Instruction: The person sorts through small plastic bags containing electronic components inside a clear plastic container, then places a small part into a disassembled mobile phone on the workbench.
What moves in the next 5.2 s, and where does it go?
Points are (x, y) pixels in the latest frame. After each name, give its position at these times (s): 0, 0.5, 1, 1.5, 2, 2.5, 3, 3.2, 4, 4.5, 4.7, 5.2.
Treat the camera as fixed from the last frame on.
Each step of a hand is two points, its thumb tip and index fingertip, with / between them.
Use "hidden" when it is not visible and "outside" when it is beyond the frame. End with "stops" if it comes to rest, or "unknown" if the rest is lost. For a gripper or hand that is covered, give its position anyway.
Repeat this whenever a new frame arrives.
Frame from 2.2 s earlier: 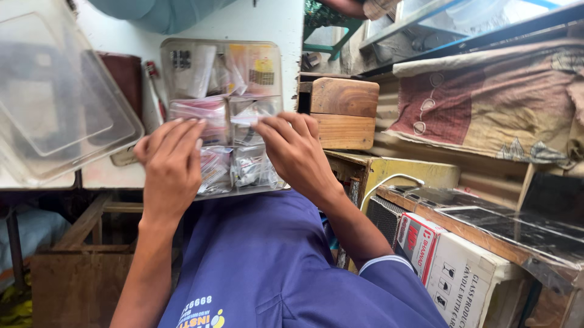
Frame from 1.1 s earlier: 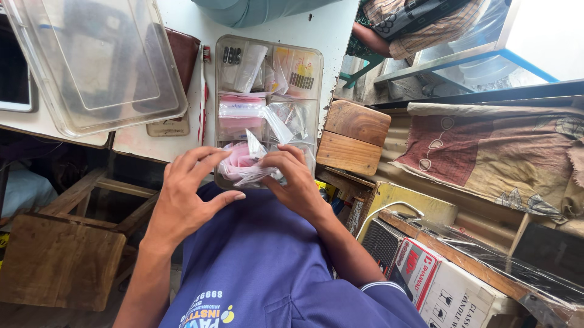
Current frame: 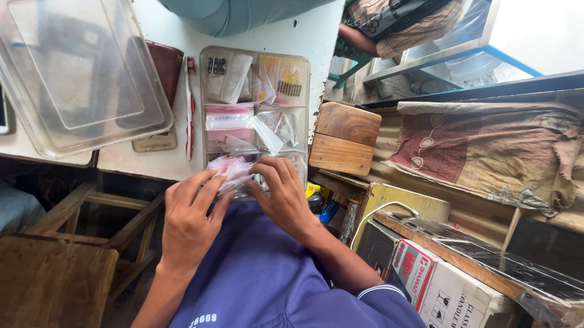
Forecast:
bunch of pinkish zip bags: (231, 173) (231, 170) (224, 169) (222, 170) (218, 170) (230, 168) stops
clear zip bag with white strip: (271, 132) (271, 132) (271, 132) (266, 133) (234, 174) (233, 178) stops
small whitish plastic packets: (235, 78) (235, 78) (235, 78) (235, 78) (235, 78) (235, 78) (235, 78) (235, 78) (208, 69) (225, 69) (232, 72) (241, 69)
left hand: (230, 194)/(222, 177) (224, 180)/(222, 170) (219, 172)/(204, 158) (225, 189)/(208, 153) (222, 185)/(210, 153) (220, 174)/(197, 139) (227, 183)/(190, 149) (216, 167)/(187, 141) (209, 81)/(192, 42) (222, 75)/(210, 48) (247, 93)/(233, 54) (243, 74)/(246, 68)
right hand: (250, 184)/(253, 171) (247, 163)/(242, 140) (247, 191)/(234, 182) (268, 159)/(277, 134) (244, 206)/(235, 194) (247, 196)/(241, 184) (291, 120)/(290, 109) (257, 93)/(259, 75) (248, 102)/(236, 73) (250, 67)/(244, 53) (264, 79)/(246, 66) (321, 105)/(312, 97)

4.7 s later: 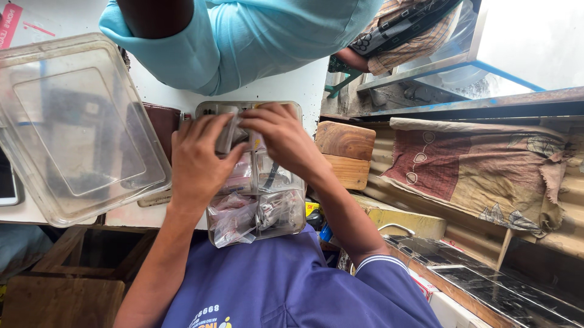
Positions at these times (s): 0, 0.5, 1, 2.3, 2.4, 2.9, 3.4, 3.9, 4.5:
small whitish plastic packets: (228, 129) (235, 125) (241, 120) hidden hidden (230, 121) stops
bunch of clear bags with dark parts: (279, 210) (279, 210) (279, 210) (279, 210) (279, 210) (279, 210) (279, 210) (357, 210) (291, 223)
left hand: (244, 149)/(229, 115) (239, 123)/(242, 116) (252, 142)/(245, 126) (272, 117)/(270, 107) (266, 118)/(266, 107) (268, 139)/(273, 121) (262, 181)/(262, 175) (276, 227)/(274, 219) (285, 232)/(286, 220)
right hand: (260, 133)/(242, 123) (318, 154)/(309, 148) (279, 132)/(301, 110) (289, 127)/(292, 122) (280, 133)/(280, 126) (289, 172)/(288, 159) (285, 224)/(293, 220) (390, 227)/(374, 211) (305, 234)/(309, 228)

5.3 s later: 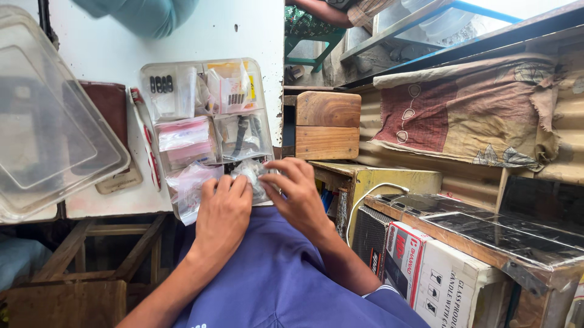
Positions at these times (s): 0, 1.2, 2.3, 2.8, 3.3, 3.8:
clear plastic compartment box: (210, 135) (210, 135) (210, 135) (210, 135) (215, 151) (212, 146)
translucent plastic lid: (38, 118) (14, 116) (213, 144) (214, 146) (217, 148) (215, 143)
left hand: (244, 199)/(246, 186) (66, 203)/(68, 204) (157, 211)/(153, 219) (160, 96)/(130, 71) (147, 81)/(140, 72) (146, 83)/(118, 59)
right hand: (263, 187)/(263, 179) (279, 159)/(281, 145) (270, 179)/(275, 142) (255, 132)/(269, 96) (240, 80)/(240, 59) (241, 77)/(240, 60)

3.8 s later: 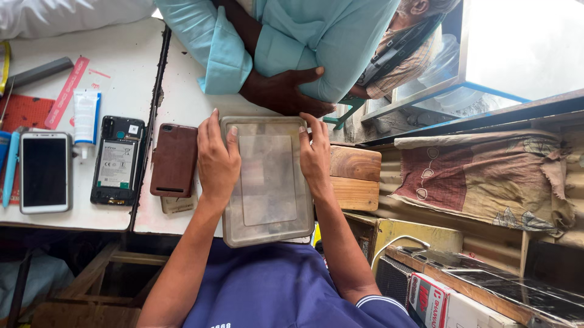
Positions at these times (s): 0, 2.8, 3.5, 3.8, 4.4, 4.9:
clear plastic compartment box: (266, 182) hidden hidden hidden hidden (234, 161)
translucent plastic lid: (266, 179) hidden hidden hidden hidden (237, 157)
right hand: (302, 128)/(302, 115) outside outside outside outside outside

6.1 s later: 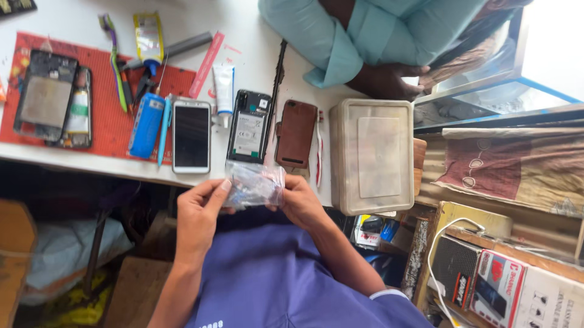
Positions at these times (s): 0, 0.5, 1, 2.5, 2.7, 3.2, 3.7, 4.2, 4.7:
clear zip bag of small phone parts: (254, 186) (193, 139) (71, 86) (40, 1) stops
tiny thin phone part: hidden hidden hidden (150, 89) (137, 86) (127, 66) (56, 42) (65, 41) (64, 42)
black phone mid-frame: (46, 97) (46, 97) (46, 97) (46, 97) (70, 70) (62, 77) (70, 80) (72, 74) (69, 74)
left hand: (227, 185)/(235, 182) (186, 155)/(190, 149) (109, 117)/(115, 115) (68, 56)/(59, 46) (62, 57)/(23, 18) (31, 48)/(19, 26) (38, 57)/(37, 34) (44, 55)/(29, 28) (44, 57)/(24, 29)
right hand: (272, 189)/(262, 186) (224, 159)/(219, 158) (143, 130)/(140, 123) (154, 96)/(156, 95) (146, 89)/(146, 87) (130, 79)/(130, 66) (73, 65)/(57, 37) (82, 66)/(67, 35) (82, 69)/(66, 36)

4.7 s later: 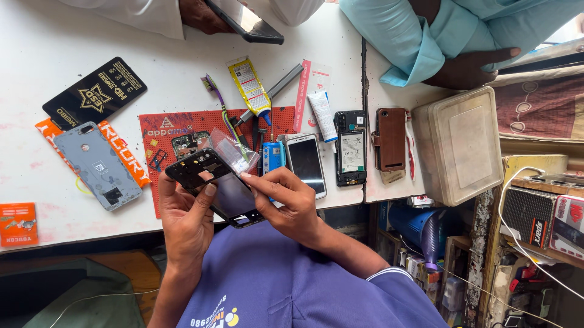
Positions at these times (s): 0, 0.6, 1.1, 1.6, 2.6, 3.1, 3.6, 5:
black phone mid-frame: (217, 188) (218, 188) (221, 189) (234, 193) (236, 198) (236, 197) (237, 198) (241, 193)
left hand: (210, 188)/(188, 171) (209, 188)/(189, 171) (210, 187)/(189, 171) (230, 195)/(208, 180) (240, 202)/(212, 177) (241, 202)/(211, 177) (241, 202)/(213, 178) (244, 197)/(219, 173)
right hand: (255, 192)/(246, 174) (255, 192)/(244, 174) (254, 190)/(243, 174) (256, 186)/(251, 171) (257, 184)/(249, 172) stops

